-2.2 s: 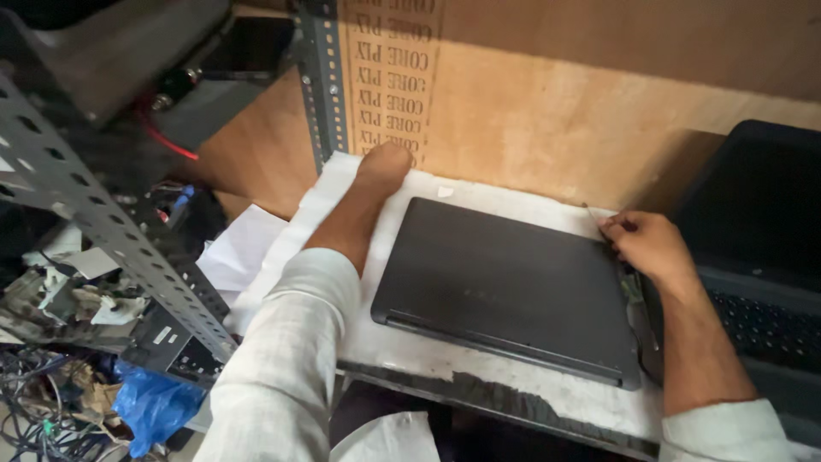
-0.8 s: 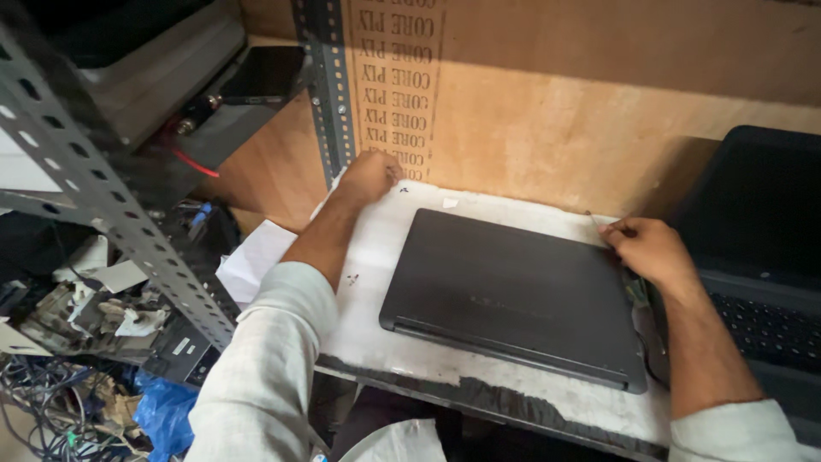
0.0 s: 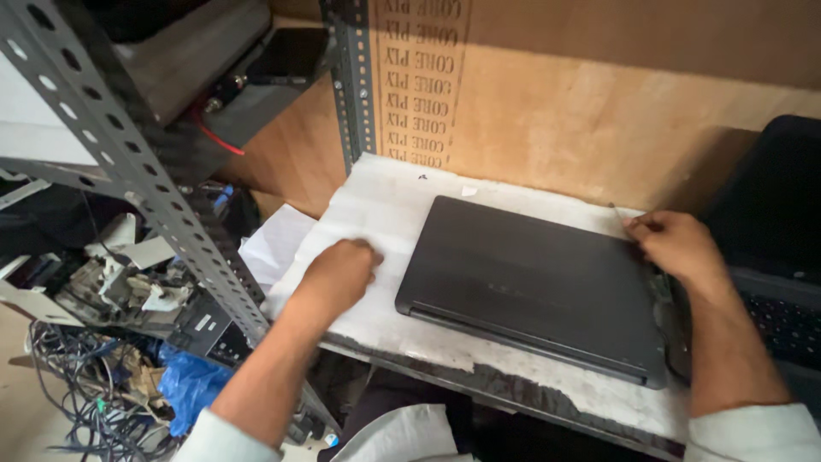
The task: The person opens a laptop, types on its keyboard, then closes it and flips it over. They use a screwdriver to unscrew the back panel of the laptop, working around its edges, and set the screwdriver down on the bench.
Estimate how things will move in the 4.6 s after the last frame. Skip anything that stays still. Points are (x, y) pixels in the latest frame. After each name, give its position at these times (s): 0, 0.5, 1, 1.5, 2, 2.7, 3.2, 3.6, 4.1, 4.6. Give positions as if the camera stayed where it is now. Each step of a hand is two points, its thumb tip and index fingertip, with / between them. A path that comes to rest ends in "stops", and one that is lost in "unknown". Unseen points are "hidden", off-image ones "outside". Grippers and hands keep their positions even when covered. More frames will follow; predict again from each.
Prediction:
left hand: (369, 277)/(374, 267) (367, 275)/(370, 267) (427, 185)/(441, 177) (456, 176)/(459, 172) (443, 151)/(456, 153) (458, 195)/(460, 190) (453, 176)/(457, 179) (458, 169)/(463, 171) (480, 194)/(481, 189) (305, 183)/(295, 180)
right hand: (627, 224)/(635, 230) (630, 226)/(636, 234) (634, 227)/(635, 232) (625, 230)/(634, 233) (635, 232)/(649, 239) (627, 236)/(641, 238) (627, 233)/(640, 236) (627, 233)/(641, 235) (627, 233)/(640, 237) (623, 243)/(639, 254)

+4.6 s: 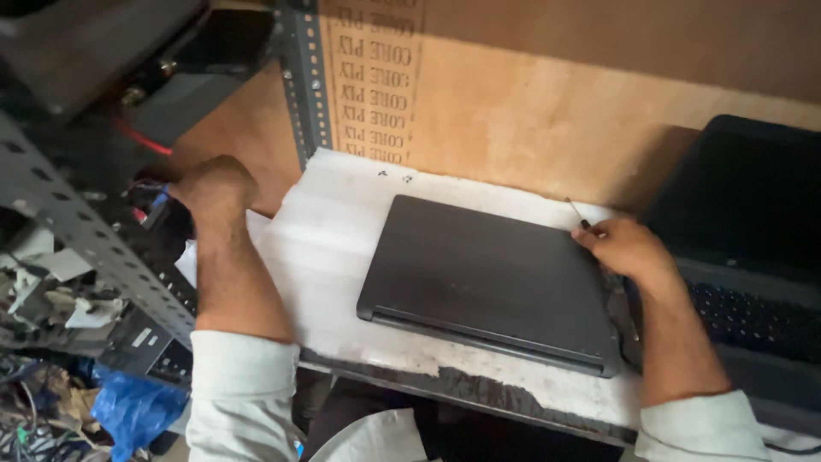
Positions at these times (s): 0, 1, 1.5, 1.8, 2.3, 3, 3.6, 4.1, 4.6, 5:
closed dark gray laptop: (489, 281) (464, 283) (400, 294) (400, 302) (393, 316) (387, 314) (356, 288) (349, 276) (333, 272) (361, 267)
black charger cable: (625, 355) (625, 355) (625, 355) (625, 355) (625, 355) (625, 355) (625, 355) (625, 355) (625, 355) (628, 307)
left hand: (253, 177)/(243, 174) (343, 326)/(334, 281) (252, 287)/(245, 256) (263, 251)/(257, 260) outside/(354, 330) outside/(329, 336) (250, 393)/(274, 304) (213, 350)/(219, 318) (211, 337)/(210, 303) (371, 416)/(390, 379)
right hand: (575, 233)/(589, 242) (549, 232)/(566, 252) (510, 266)/(533, 286) (515, 321)/(543, 321) (532, 363)/(541, 360) (532, 382)/(532, 378) (499, 394)/(489, 393) (487, 396)/(484, 401) (467, 401)/(466, 407) (587, 343)/(615, 349)

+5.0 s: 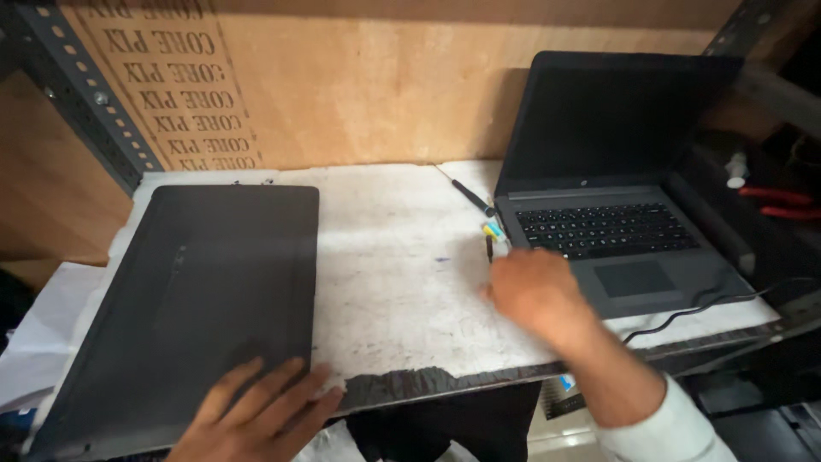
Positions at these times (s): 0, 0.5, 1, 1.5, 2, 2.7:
left hand: (297, 441)/(307, 395) (306, 433)/(296, 396) (400, 347)/(394, 324) (498, 254)/(497, 202) (512, 258)/(497, 238) (491, 269)/(464, 260)
right hand: (486, 288)/(510, 284) outside unknown

